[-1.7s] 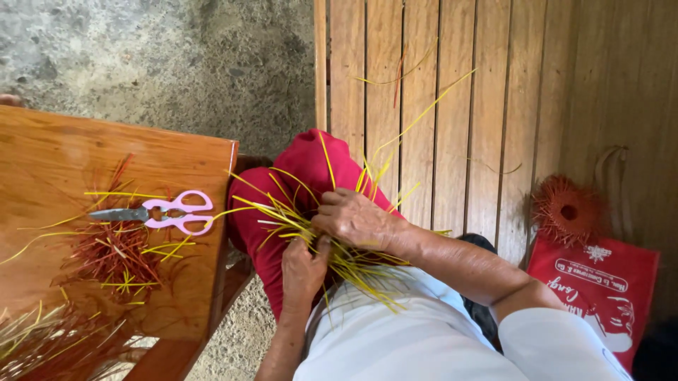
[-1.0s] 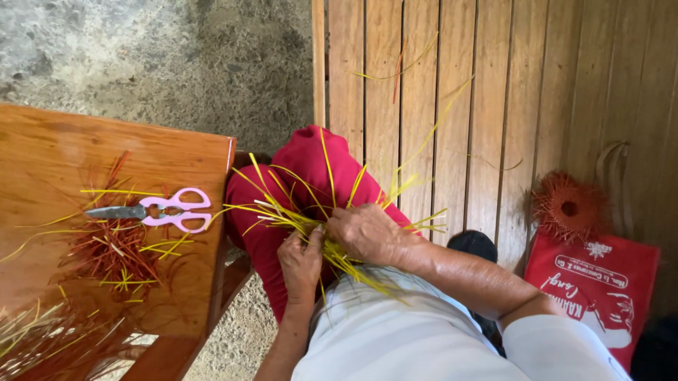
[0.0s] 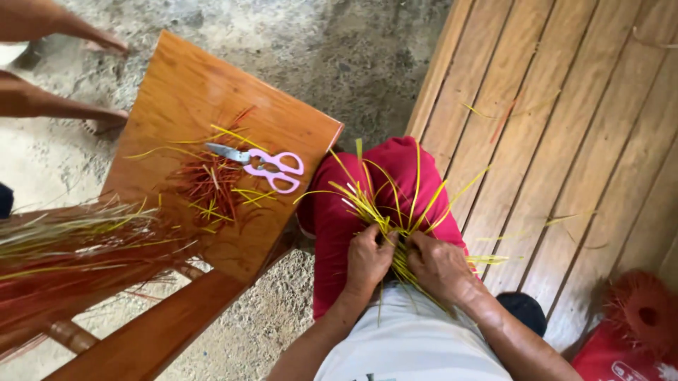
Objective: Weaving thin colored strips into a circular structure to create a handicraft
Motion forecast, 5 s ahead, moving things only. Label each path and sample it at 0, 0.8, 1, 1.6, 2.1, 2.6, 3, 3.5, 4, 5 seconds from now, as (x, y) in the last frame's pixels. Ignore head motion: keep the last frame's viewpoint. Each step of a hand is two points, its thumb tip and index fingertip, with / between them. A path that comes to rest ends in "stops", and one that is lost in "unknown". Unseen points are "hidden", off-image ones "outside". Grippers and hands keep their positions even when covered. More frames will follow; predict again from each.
yellow woven strip piece: (398, 235) (407, 243) (407, 243) (407, 243) (413, 246) (405, 242) (414, 239) (410, 242) (405, 239) (400, 237)
left hand: (394, 232)/(388, 230) (390, 233)/(385, 229) (388, 233)/(384, 229) (389, 233)/(383, 229) (392, 239)/(387, 233) (370, 214)/(366, 218) (345, 241)/(346, 238) (357, 256)/(356, 251) (377, 250)/(376, 243) (378, 244)/(378, 241)
right hand: (407, 254)/(410, 251) (472, 292)/(464, 287) (474, 292)/(468, 294) (473, 307)/(478, 309) (557, 255)/(547, 260) (385, 275)/(385, 272) (394, 262)/(382, 255) (410, 244)/(410, 245) (394, 239)/(395, 239) (399, 239)/(403, 221)

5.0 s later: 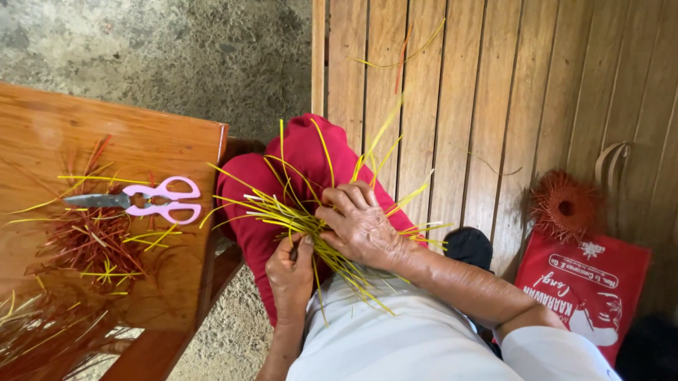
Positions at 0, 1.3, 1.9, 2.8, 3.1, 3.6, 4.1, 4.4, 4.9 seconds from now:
right hand: (320, 232)/(318, 213) (306, 250)/(304, 244) (321, 248)/(309, 242) (308, 242)/(312, 238) (315, 253)/(309, 250) (322, 248)/(310, 245) (311, 233)/(319, 232) (312, 245)/(313, 243) (320, 248)/(313, 245)

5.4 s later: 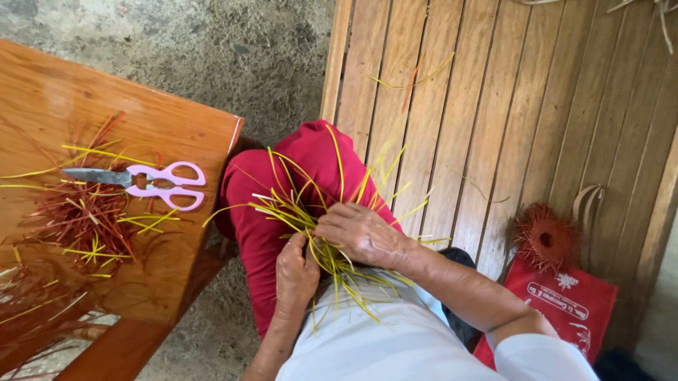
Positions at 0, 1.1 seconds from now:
right hand: (324, 241)/(314, 237) (327, 256)/(339, 257)

